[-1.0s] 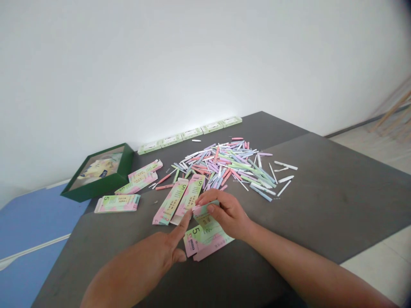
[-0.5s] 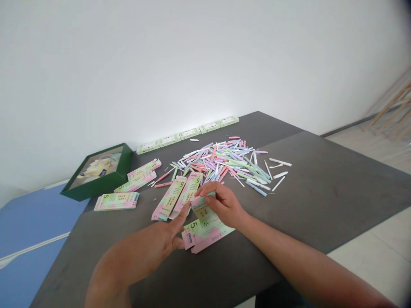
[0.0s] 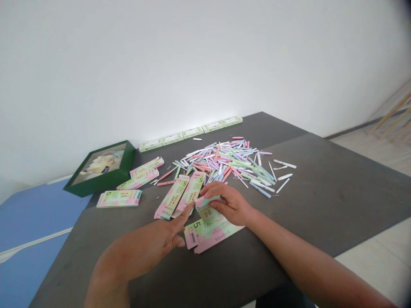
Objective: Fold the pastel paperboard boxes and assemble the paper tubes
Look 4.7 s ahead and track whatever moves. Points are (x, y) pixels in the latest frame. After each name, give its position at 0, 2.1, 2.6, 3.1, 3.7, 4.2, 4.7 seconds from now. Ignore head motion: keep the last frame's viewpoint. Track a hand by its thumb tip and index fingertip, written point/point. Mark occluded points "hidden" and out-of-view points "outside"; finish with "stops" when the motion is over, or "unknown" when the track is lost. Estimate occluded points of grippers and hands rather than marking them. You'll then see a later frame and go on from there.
pink and green paperboard box: (209, 210) (211, 209) (209, 207) (213, 199) (198, 229) (189, 238) (122, 249)
left hand: (185, 236)/(192, 207) (187, 234)/(193, 202) (185, 237)/(191, 206) (176, 247)/(185, 214) (175, 248)/(181, 212) (169, 267)/(173, 223) outside/(128, 259)
right hand: (212, 205)/(205, 199) (215, 209)/(209, 198) (215, 207)/(209, 202) (219, 190)/(221, 170) (198, 202)/(196, 192) (185, 212)/(184, 201) (140, 249)/(125, 248)

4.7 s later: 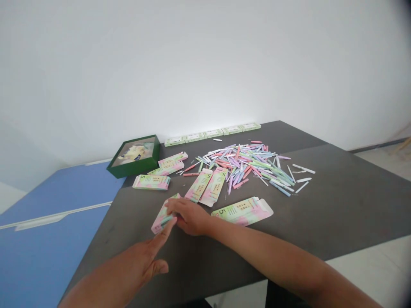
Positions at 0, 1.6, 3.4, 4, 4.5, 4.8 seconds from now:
pink and green paperboard box: (165, 216) (161, 222) (155, 215) stops
left hand: (165, 261)/(171, 225) (144, 287)/(153, 250) unknown
right hand: (177, 220)/(167, 216) (165, 210)/(168, 198) (237, 222)/(229, 205) (237, 226)/(227, 201) (237, 223)/(226, 203) (237, 228)/(227, 204)

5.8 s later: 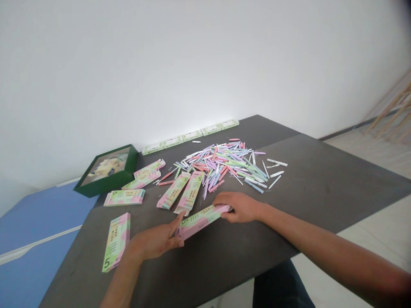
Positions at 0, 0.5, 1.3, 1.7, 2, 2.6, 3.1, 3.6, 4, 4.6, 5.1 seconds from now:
pink and green paperboard box: (202, 220) (204, 226) (205, 227) (207, 226) (208, 227) (209, 230) stops
left hand: (184, 242)/(182, 214) (184, 241)/(183, 213) (187, 252)/(184, 222) (194, 254)/(187, 225) (191, 254)/(187, 225) (192, 251)/(189, 224) stops
right hand: (224, 218)/(213, 209) (225, 231)/(211, 207) (229, 226)/(221, 211) (232, 218)/(223, 210) (240, 216)/(227, 206) (237, 220)/(226, 207) (234, 232)/(224, 215) (233, 226)/(222, 209) (231, 225)/(222, 211) (231, 218)/(226, 209) (228, 216)/(228, 218)

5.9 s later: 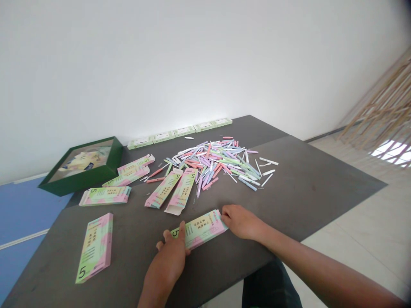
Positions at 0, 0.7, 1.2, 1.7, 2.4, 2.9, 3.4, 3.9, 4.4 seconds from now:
pink and green paperboard box: (200, 228) (198, 224) (198, 227) (194, 232) (193, 195) (198, 202) (207, 199) (207, 197) (208, 202)
left hand: (182, 250)/(182, 226) (182, 248)/(178, 223) (181, 251)/(179, 226) (180, 249)/(179, 225) (157, 236)/(155, 205) (197, 214)/(198, 204) (194, 217)/(189, 204) (190, 222)/(184, 192) (190, 231)/(188, 193)
right hand: (223, 215)/(225, 222) (213, 231)/(214, 207) (211, 215)/(209, 202) (204, 246)/(193, 219) (207, 216)/(194, 205) (202, 213)/(194, 205) (209, 197)/(208, 183) (210, 195)/(208, 180) (212, 199)/(209, 184)

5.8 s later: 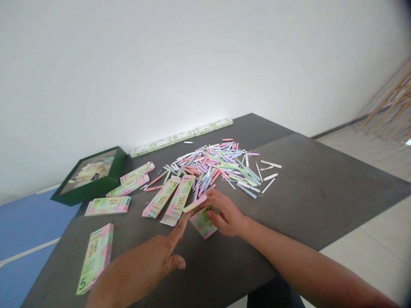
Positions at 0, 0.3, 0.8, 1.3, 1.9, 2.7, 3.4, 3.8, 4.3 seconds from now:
left hand: (182, 256)/(184, 216) (180, 257)/(186, 221) (178, 258)/(187, 224) (178, 260)/(186, 225) (175, 258)/(184, 226) (168, 258)/(172, 223) (192, 248)/(190, 204) (189, 249)/(188, 206) (191, 258)/(192, 210)
right hand: (208, 214)/(199, 210) (208, 212)/(199, 211) (216, 210)/(201, 202) (210, 207)/(204, 206) (210, 210)/(206, 208) (211, 209)/(206, 211) (207, 215)/(202, 207) (205, 214)/(197, 207) (207, 215)/(198, 213)

